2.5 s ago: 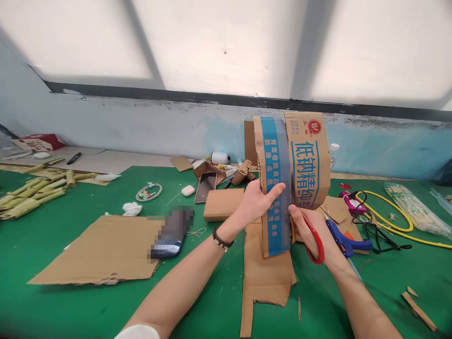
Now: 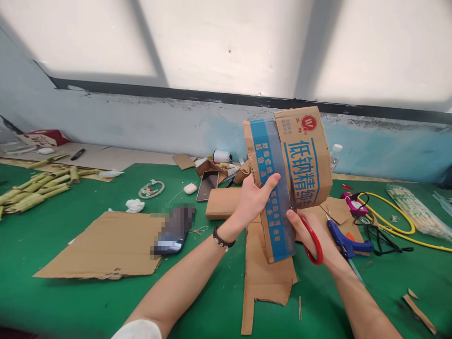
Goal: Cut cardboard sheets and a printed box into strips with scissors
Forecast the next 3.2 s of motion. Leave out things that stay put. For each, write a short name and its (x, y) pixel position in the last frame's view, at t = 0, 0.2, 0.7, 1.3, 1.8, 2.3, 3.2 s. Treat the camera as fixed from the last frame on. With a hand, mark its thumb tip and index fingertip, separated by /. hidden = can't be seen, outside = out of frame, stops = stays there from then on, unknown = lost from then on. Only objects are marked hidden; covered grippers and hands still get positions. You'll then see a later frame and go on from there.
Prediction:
brown cardboard strip with blue characters and red logo: (304, 158) (304, 159) (305, 160) (306, 162) (319, 163) (312, 165) (306, 167)
left hand: (283, 171)/(279, 168) (282, 170)/(278, 170) (279, 170)/(277, 167) (279, 170)/(277, 166) (289, 178)/(286, 177) (286, 177)/(284, 172) (281, 177)/(281, 174)
right hand: (285, 207)/(292, 228) (285, 208)/(297, 230) (285, 207)/(294, 233) (284, 216)/(269, 212) (288, 209)/(273, 212) (289, 206)/(292, 231) (288, 205)/(292, 230)

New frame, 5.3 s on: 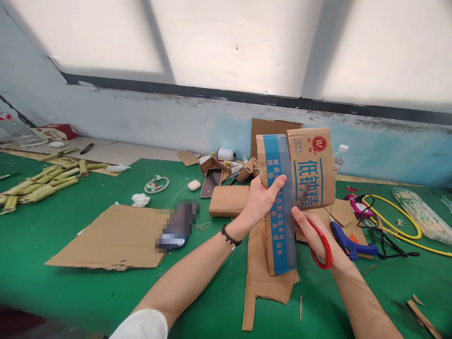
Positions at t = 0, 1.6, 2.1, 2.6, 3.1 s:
red-handled scissors: hidden (310, 230) (321, 234) (320, 230) (318, 226)
cardboard strip with blue tape: (278, 203) (279, 201) (286, 196) (284, 193) (284, 198)
brown cardboard strip with blue characters and red logo: (312, 171) (318, 170) (338, 166) (339, 161) (332, 164)
left hand: (288, 173)/(285, 171) (292, 175)/(288, 174) (301, 181)/(300, 183) (299, 179)/(298, 182) (298, 178)/(294, 179)

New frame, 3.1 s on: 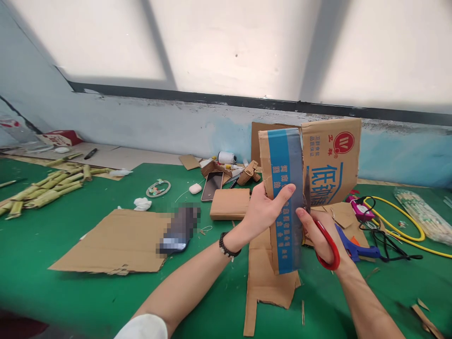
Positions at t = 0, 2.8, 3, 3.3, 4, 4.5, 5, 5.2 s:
red-handled scissors: (319, 229) hidden (324, 226) (323, 226) (308, 237) (301, 244) (286, 250) (286, 250)
cardboard strip with blue tape: (284, 201) (298, 230) (299, 230) (297, 229) (270, 201) (240, 214) (238, 220) (249, 224)
brown cardboard strip with blue characters and red logo: (331, 167) (342, 182) (350, 188) (346, 189) (298, 161) (282, 175) (285, 200) (312, 220)
left hand: (297, 181)/(293, 181) (303, 194)/(307, 195) (303, 195)/(306, 193) (302, 194)/(303, 191) (267, 160)/(267, 163) (250, 158)/(259, 159) (264, 167)/(267, 166) (279, 182)/(281, 174)

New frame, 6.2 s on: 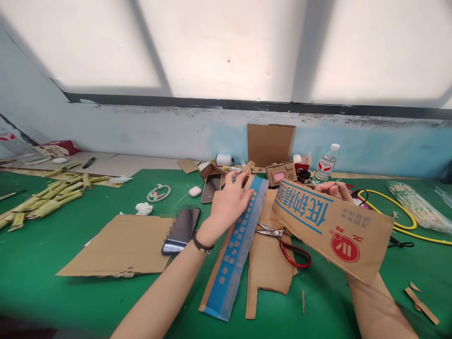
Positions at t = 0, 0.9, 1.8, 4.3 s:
cardboard strip with blue tape: (236, 245) (229, 259) stops
brown cardboard strip with blue characters and red logo: (325, 224) (264, 201) (257, 196) (276, 204)
left hand: (254, 188)/(251, 175) (256, 192)/(253, 187) (249, 205)/(249, 212) (262, 213)/(254, 185)
right hand: (331, 189)/(325, 190) (275, 222)/(275, 227) (295, 199)/(304, 185) (293, 210)/(303, 188)

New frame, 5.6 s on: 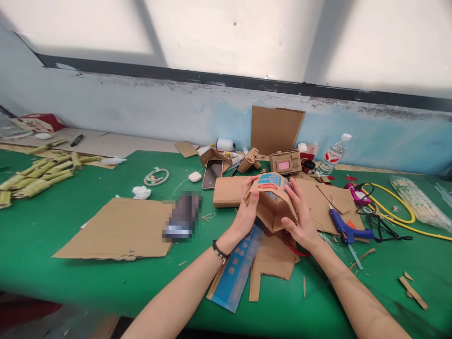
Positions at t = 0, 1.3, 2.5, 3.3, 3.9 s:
brown cardboard strip with blue characters and red logo: (271, 201) (270, 201) (267, 204) (283, 192) (301, 191)
left hand: (255, 188)/(259, 177) (249, 183)/(259, 181) (246, 182)/(257, 178) (255, 190)/(244, 172) (272, 193)/(272, 192)
right hand: (280, 218)/(284, 187) (295, 214)/(291, 184) (291, 224)/(286, 186) (274, 204)/(271, 206) (301, 193)/(285, 197)

